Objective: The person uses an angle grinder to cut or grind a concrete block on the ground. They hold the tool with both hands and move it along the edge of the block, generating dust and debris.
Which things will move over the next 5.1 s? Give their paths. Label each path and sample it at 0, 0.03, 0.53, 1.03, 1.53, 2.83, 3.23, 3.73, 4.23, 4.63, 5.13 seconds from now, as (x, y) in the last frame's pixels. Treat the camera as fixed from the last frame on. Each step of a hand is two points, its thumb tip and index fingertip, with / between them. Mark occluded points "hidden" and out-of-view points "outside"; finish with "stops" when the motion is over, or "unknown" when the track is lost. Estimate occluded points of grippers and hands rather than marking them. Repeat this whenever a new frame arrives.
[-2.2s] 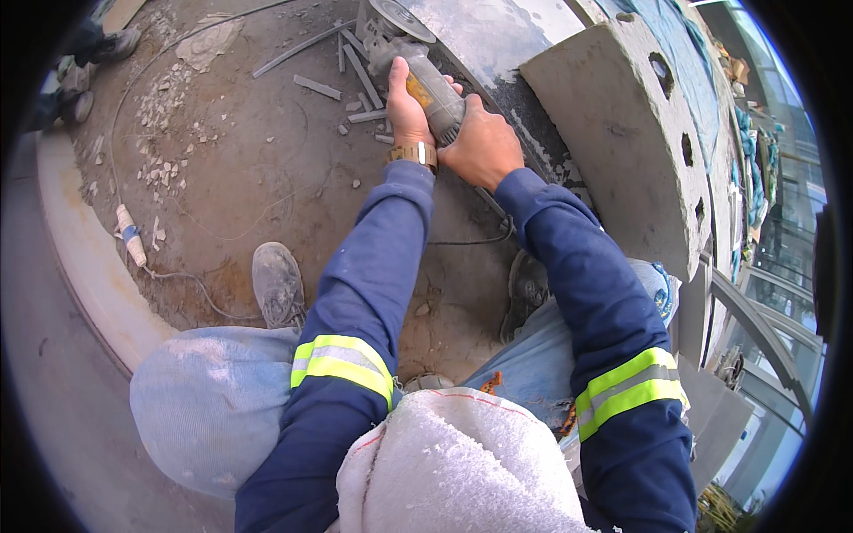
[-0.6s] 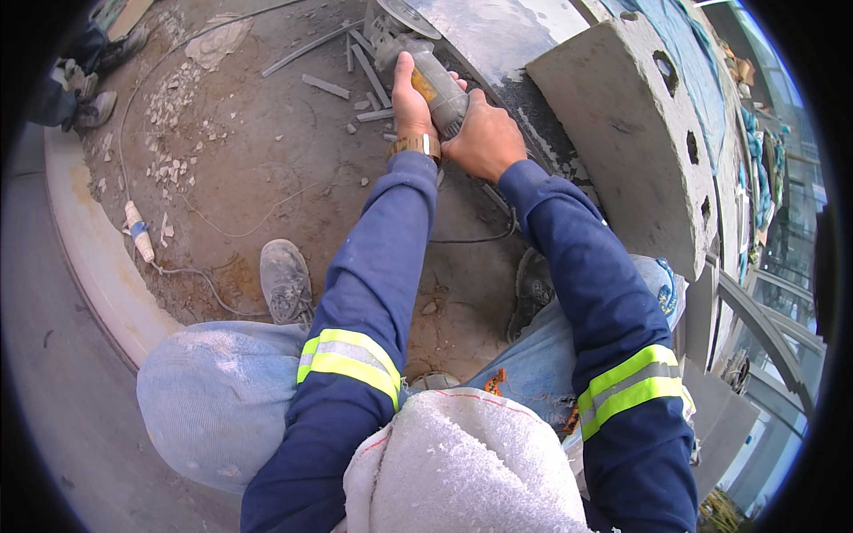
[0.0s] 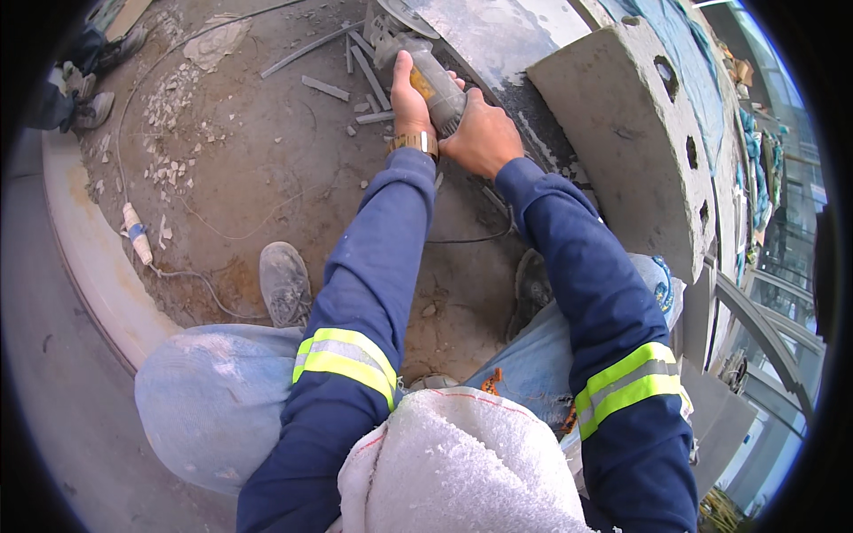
grey angle grinder: (422, 67) (423, 67) (433, 80) (437, 85) (440, 90) (437, 85) (432, 74) (427, 67) (428, 69) (436, 81) (444, 92)
left hand: (394, 51)/(436, 64) (395, 52)/(436, 64) (404, 65)/(446, 76) (407, 70)/(449, 80) (410, 74)/(452, 85) (408, 68)/(451, 80) (404, 59)/(447, 72) (398, 52)/(441, 64) (400, 53)/(440, 65) (409, 66)/(450, 78) (414, 77)/(456, 89)
right hand: (443, 137)/(472, 105) (443, 138)/(473, 106) (458, 156)/(484, 123) (462, 161)/(488, 129) (460, 169)/(492, 134) (463, 159)/(487, 128) (455, 148)/(483, 116) (450, 137)/(475, 106) (449, 142)/(477, 108) (462, 156)/(486, 125) (468, 167)/(492, 136)

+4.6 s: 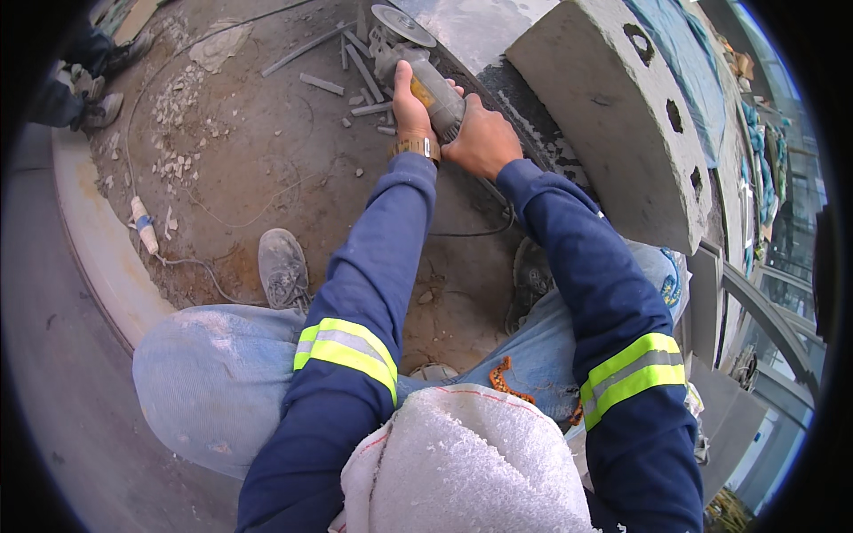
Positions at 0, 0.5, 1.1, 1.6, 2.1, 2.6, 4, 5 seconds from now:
grey angle grinder: (420, 75) (428, 84) (426, 81) (422, 72) (418, 66) (417, 64) (429, 86) (432, 87)
left hand: (394, 62)/(435, 72) (399, 71)/(441, 81) (398, 69)/(441, 79) (394, 62)/(437, 72) (391, 53)/(434, 64) (390, 51)/(432, 61) (401, 73)/(445, 84) (403, 74)/(445, 85)
right hand: (447, 143)/(471, 113) (453, 154)/(477, 124) (450, 150)/(475, 118) (442, 143)/(473, 109) (440, 133)/(467, 102) (438, 127)/(465, 98) (457, 155)/(477, 122) (458, 158)/(479, 124)

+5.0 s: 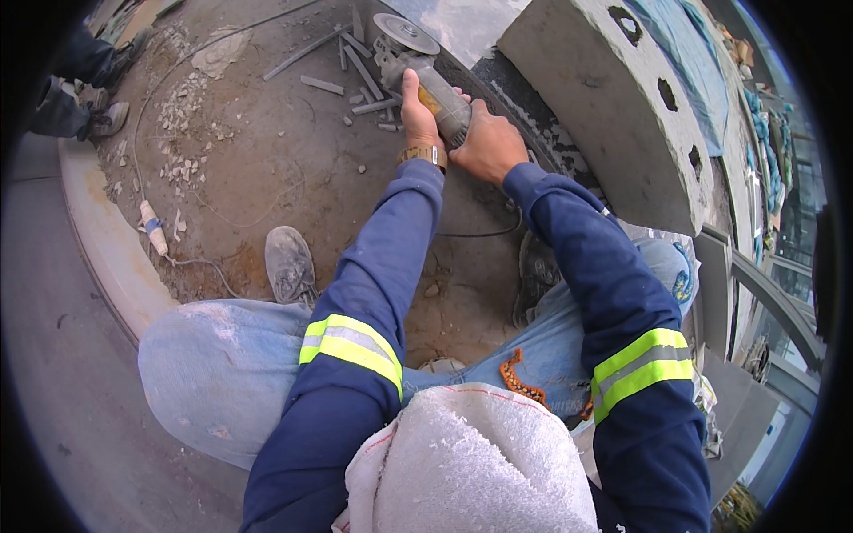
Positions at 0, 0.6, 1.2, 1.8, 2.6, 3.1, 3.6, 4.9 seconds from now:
grey angle grinder: (426, 83) (418, 72) (412, 63) (420, 72) (429, 85) (431, 85) (421, 74) (426, 80)
left hand: (398, 71)/(441, 81) (390, 61)/(434, 70) (386, 53)/(429, 61) (394, 64)/(435, 71) (407, 76)/(445, 83) (407, 75)/(446, 85) (398, 64)/(438, 75) (403, 68)/(443, 81)
right hand: (456, 150)/(476, 116) (449, 135)/(467, 104) (439, 125)/(462, 93) (441, 131)/(467, 103) (456, 148)/(480, 120) (459, 151)/(480, 118) (448, 138)/(470, 106) (454, 144)/(474, 110)

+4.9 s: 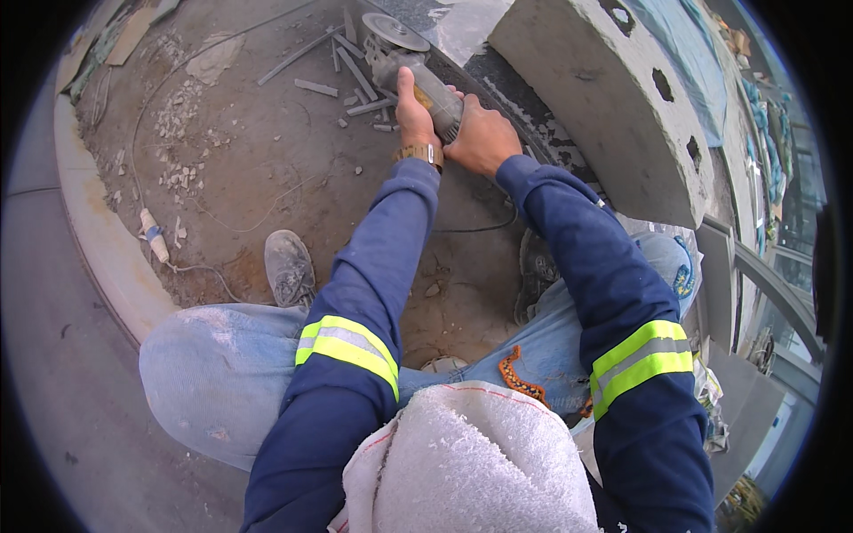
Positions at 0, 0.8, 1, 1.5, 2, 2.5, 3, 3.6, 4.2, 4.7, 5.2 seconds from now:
right hand: (448, 144)/(468, 109) (453, 148)/(473, 113) (454, 151)/(474, 115) (458, 154)/(477, 119) (458, 152)/(478, 115) (448, 143)/(469, 109) (446, 132)/(466, 102) (436, 134)/(464, 101) (455, 148)/(474, 113) (458, 151)/(476, 118) (463, 154)/(480, 123)

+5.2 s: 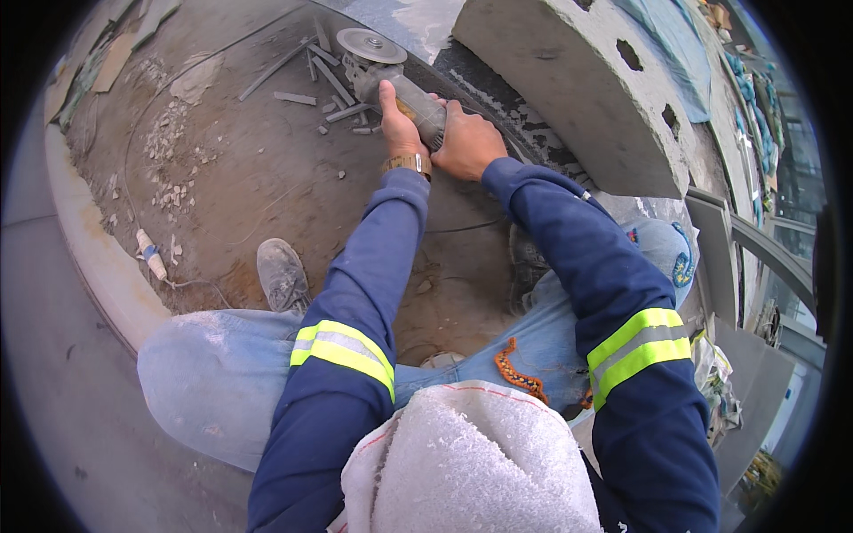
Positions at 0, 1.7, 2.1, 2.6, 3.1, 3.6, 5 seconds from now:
left hand: (375, 81)/(415, 88) (383, 89)/(421, 95) (387, 85)/(421, 87) (386, 78)/(421, 83) (383, 74)/(418, 78) (378, 68)/(410, 71) (382, 78)/(415, 84)
right hand: (438, 149)/(453, 117) (437, 156)/(456, 121) (435, 151)/(458, 109) (428, 147)/(458, 104) (425, 143)/(454, 100) (416, 137)/(450, 96) (427, 150)/(453, 113)

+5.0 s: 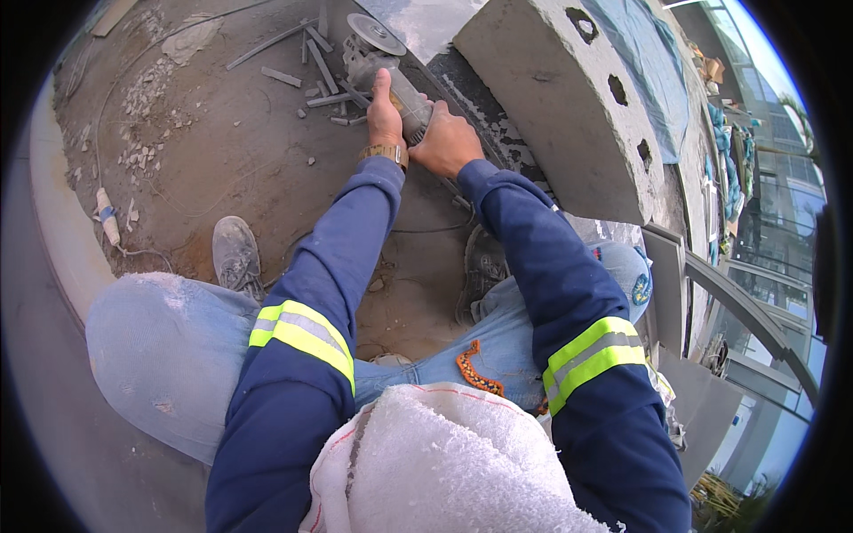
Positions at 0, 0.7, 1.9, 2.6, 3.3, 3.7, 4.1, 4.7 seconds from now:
grey angle grinder: (393, 83) (401, 88) (407, 96) (403, 90) (397, 78) (395, 73) stops
left hand: (378, 69)/(406, 82) (384, 74)/(413, 88) (391, 84)/(419, 95) (388, 76)/(415, 90) (384, 68)/(410, 80) (382, 63)/(407, 75) stops
right hand: (406, 147)/(438, 116) (415, 152)/(445, 121) (423, 161)/(449, 125) (418, 157)/(448, 121) (408, 145)/(441, 108) (405, 139)/(439, 102) stops

